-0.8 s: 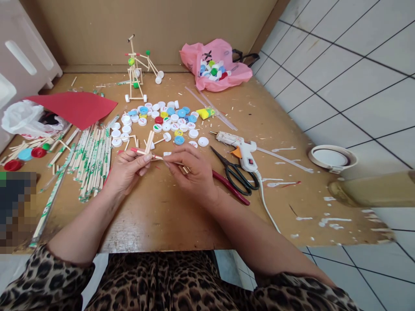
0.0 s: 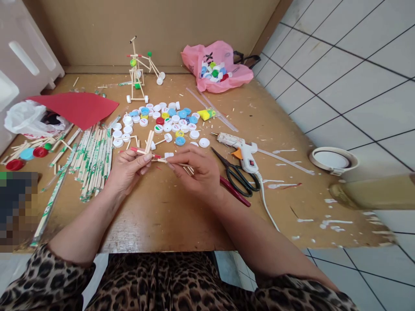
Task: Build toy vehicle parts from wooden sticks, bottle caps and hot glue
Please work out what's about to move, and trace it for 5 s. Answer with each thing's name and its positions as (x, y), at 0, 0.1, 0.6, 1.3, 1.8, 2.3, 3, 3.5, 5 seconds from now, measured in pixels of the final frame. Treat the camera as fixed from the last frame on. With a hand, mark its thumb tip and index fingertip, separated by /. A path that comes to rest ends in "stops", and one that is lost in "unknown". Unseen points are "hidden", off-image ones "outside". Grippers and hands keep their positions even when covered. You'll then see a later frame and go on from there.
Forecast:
short wooden stick: (161, 160) (163, 158) (161, 158) (165, 158) (164, 158) (172, 149) (184, 142) (177, 146) hidden
right hand: (168, 162)/(163, 163) (169, 159)/(164, 161) (168, 159)/(162, 160) (171, 160)/(166, 160) (169, 159)/(164, 161) (176, 144)/(166, 139) (184, 145)/(179, 145) (181, 145)/(173, 146) (157, 160)/(159, 163)

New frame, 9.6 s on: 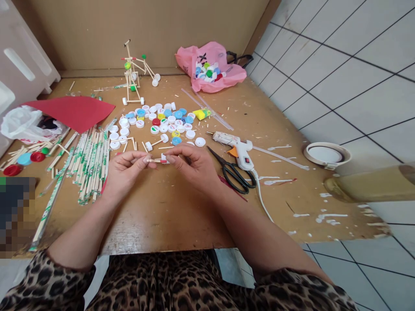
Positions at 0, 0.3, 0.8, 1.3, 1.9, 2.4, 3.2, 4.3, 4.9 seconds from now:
T-shaped stick piece with red tube: (156, 160) (155, 158) (155, 153) (160, 149) (161, 148) (161, 151) (165, 150) (161, 152) (160, 157)
short wooden stick: (153, 161) (155, 162) (155, 160) (156, 156) (155, 157) (133, 148) (152, 158) (129, 145) (152, 159)
left hand: (156, 155)/(151, 156) (155, 155)/(153, 159) (155, 154)/(154, 158) (150, 153)/(151, 151) (151, 155)/(149, 152) (137, 145)/(148, 152) (150, 156)/(151, 162) (127, 139)/(144, 153) (158, 161)/(151, 160)
right hand: (163, 155)/(161, 161) (160, 160)/(161, 167) (165, 150)/(157, 160) (162, 153)/(165, 163) (164, 150)/(171, 164) (170, 149)/(171, 159) (165, 155)/(164, 157) (166, 149)/(170, 155) (162, 152)/(165, 159)

